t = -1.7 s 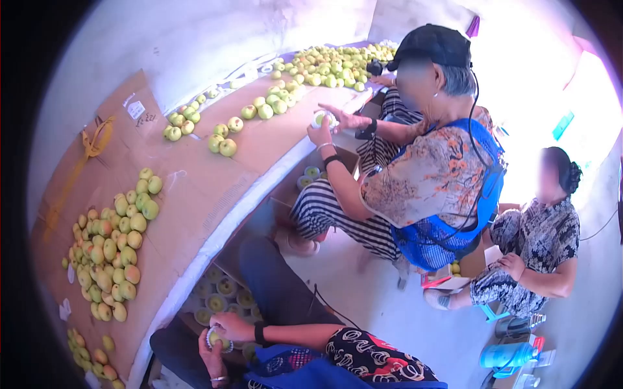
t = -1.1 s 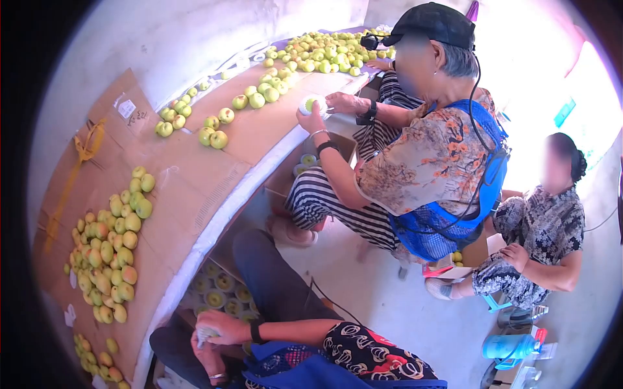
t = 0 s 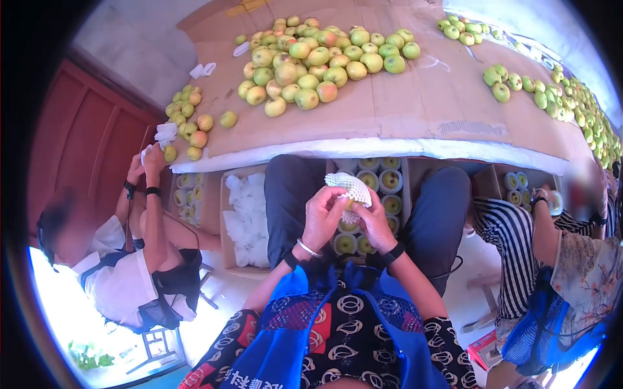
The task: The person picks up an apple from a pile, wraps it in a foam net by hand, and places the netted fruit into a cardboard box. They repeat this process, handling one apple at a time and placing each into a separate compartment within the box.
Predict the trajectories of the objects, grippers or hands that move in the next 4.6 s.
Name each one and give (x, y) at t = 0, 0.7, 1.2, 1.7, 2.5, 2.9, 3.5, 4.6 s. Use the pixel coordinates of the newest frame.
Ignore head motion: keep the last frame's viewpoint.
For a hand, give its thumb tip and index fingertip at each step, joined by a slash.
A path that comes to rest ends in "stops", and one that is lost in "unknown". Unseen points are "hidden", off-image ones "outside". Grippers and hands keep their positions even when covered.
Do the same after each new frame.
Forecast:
yellow-green apple: (350, 199) (345, 197) (342, 203) (340, 203) (340, 202) (337, 198) (340, 207) (309, 221)
white foam net sleeve: (349, 189) (352, 204) (349, 207) (345, 207) (345, 206) (336, 198) (339, 208) (309, 221)
left hand: (344, 200)/(344, 194) (327, 179)/(338, 171) (327, 184)/(340, 184) (329, 184)/(343, 182) (327, 186)/(340, 183) (320, 181)/(342, 183) (317, 188)/(340, 188) (310, 205)/(321, 202)
right hand: (353, 206)/(358, 187) (358, 201)/(353, 186) (347, 213)/(339, 205) (352, 215)/(343, 208) (354, 213)/(351, 203) (360, 199)/(358, 193) (317, 228)/(342, 184) (305, 236)/(313, 188)

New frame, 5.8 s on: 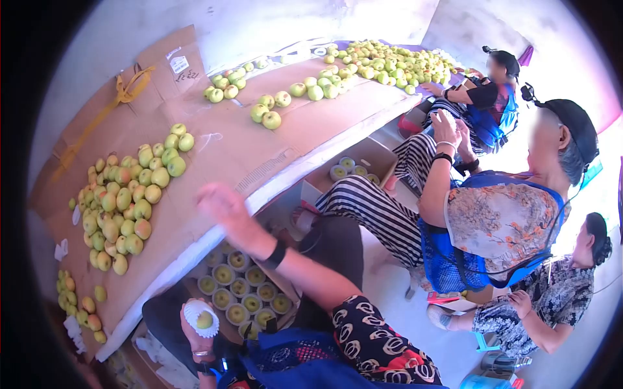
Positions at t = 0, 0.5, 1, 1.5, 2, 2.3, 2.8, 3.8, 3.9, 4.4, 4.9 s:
yellow-green apple: (202, 319) (210, 312) (215, 321) (215, 322) (216, 330) (206, 327) (213, 321) (206, 320) (207, 320) (204, 319) (213, 315)
white foam net sleeve: (201, 318) (208, 312) (212, 322) (214, 322) (215, 330) (207, 329) (214, 320) (207, 321) (208, 320) (206, 320) (213, 316)
left hand: (182, 327)/(192, 320) (192, 306)/(200, 297) (193, 315)/(205, 309) (206, 315)/(212, 312) (203, 319)/(212, 313) (189, 322)/(198, 307) (196, 317)/(207, 310) (190, 322)/(197, 305) (191, 322)/(198, 305) (192, 322)/(200, 305) (196, 314)/(204, 306)
right hand: (205, 212)/(199, 203) (217, 301)/(210, 294) (219, 321)/(214, 316) (218, 327)/(205, 310) (217, 329)/(207, 315) (218, 318)/(212, 314) (221, 326)/(215, 312) (221, 315)/(220, 313) (220, 310)/(219, 309) (218, 302)/(218, 289) (215, 329)/(201, 298)

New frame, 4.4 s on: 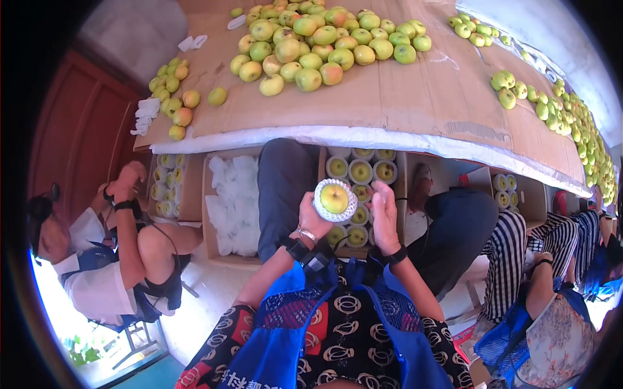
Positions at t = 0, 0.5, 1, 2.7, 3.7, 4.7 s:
yellow-green apple: (334, 199) (353, 204) (354, 213) (350, 210) (325, 236) (359, 183)
white foam net sleeve: (334, 201) (353, 205) (355, 214) hidden (325, 235) (359, 184)
left hand: (318, 192)/(342, 184) (330, 188)/(345, 188) (331, 187)/(351, 192) (347, 212)/(349, 203) (329, 215)/(337, 214) (320, 201)/(325, 199)
right hand: (369, 198)/(373, 186) (341, 218)/(360, 182) (334, 224)/(350, 192) (335, 219)/(345, 195) (328, 241)/(324, 227) (361, 189)/(371, 193)

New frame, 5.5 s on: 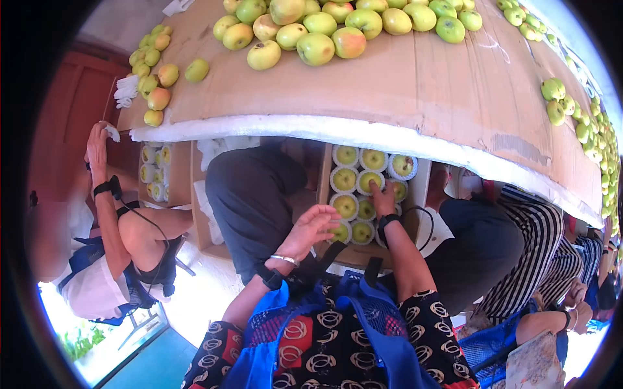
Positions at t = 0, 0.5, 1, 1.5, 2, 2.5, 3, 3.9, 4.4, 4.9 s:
yellow-green apple: (370, 183) (372, 187) (364, 200) (364, 200) (364, 200) (364, 200) (364, 200) hidden hidden hidden
white foam net sleeve: (370, 183) (372, 187) (364, 201) (364, 201) (364, 201) (364, 201) (364, 201) hidden hidden hidden
white foam net sleeve: hidden hidden hidden hidden hidden hidden (204, 210) (340, 246) (349, 243) (356, 211)
left hand: (328, 215)/(334, 212) (325, 219)/(331, 213) (224, 226)/(225, 220) (248, 229)/(244, 222) (256, 228)/(258, 222) (226, 233)/(221, 225) (218, 220)/(216, 215) (319, 238)/(329, 226) (329, 228)/(346, 212) (325, 221)/(333, 200)
right hand: (373, 181)/(380, 179) (373, 183)/(386, 179) (401, 179)/(399, 183) (425, 182)/(418, 175) (436, 189)/(427, 174) (415, 183)/(405, 171) (410, 189)/(399, 176) (365, 256)/(374, 237) (387, 226)/(378, 216) (393, 203)/(378, 189)

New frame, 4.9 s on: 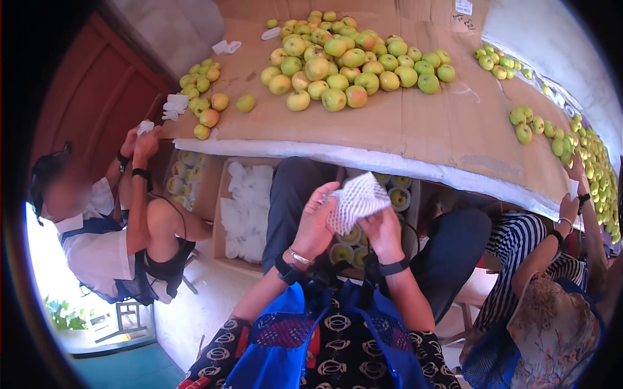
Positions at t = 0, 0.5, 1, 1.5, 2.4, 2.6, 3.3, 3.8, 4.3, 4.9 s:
white foam net sleeve: (356, 201) (353, 211) (348, 213) (364, 215) (340, 164) (346, 121) (331, 93) (347, 102) (350, 178) (349, 196)
yellow-green apple: hidden hidden hidden hidden hidden hidden (379, 34) (382, 37) (413, 160) (400, 197)
left hand: (335, 197)/(341, 186) (344, 216)/(343, 205) (342, 217)/(341, 206) (339, 221)/(332, 199) (348, 192)/(357, 183) (358, 145)/(363, 137) (323, 104)/(328, 98) (341, 112)/(336, 104) (338, 176)/(343, 175) (342, 179)/(346, 187)
right hand: (384, 201)/(373, 194) (363, 209)/(375, 196) (359, 209)/(361, 202) (370, 202)/(375, 197) (332, 152)/(341, 143) (336, 105)/(347, 98) (361, 34)/(373, 44) (377, 45)/(391, 29) (430, 166)/(423, 144) (427, 198)/(391, 179)

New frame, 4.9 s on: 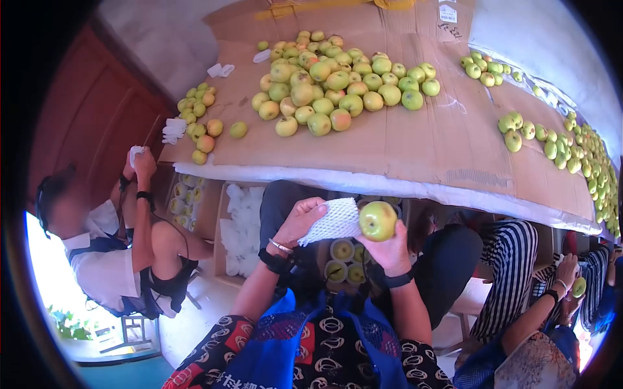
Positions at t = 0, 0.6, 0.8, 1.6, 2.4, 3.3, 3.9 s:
white foam net sleeve: (331, 221) (349, 203) (345, 209) (346, 219) (345, 215) (350, 209) (356, 205)
yellow-green apple: (378, 221) (365, 220) (361, 225) (367, 220) (355, 223) (359, 218) (363, 217)
left hand: (324, 205)/(328, 213) (346, 214)/(348, 205) (343, 214)/(347, 210) (343, 220)/(345, 215) (342, 218)/(339, 215) (344, 217)/(339, 215) (357, 226)/(348, 217)
right hand: (403, 221)/(370, 203) (375, 223)/(365, 205) (375, 227)/(358, 210) (379, 221)/(362, 209) (359, 230)/(356, 209) (350, 228)/(367, 205) (354, 224)/(378, 206)

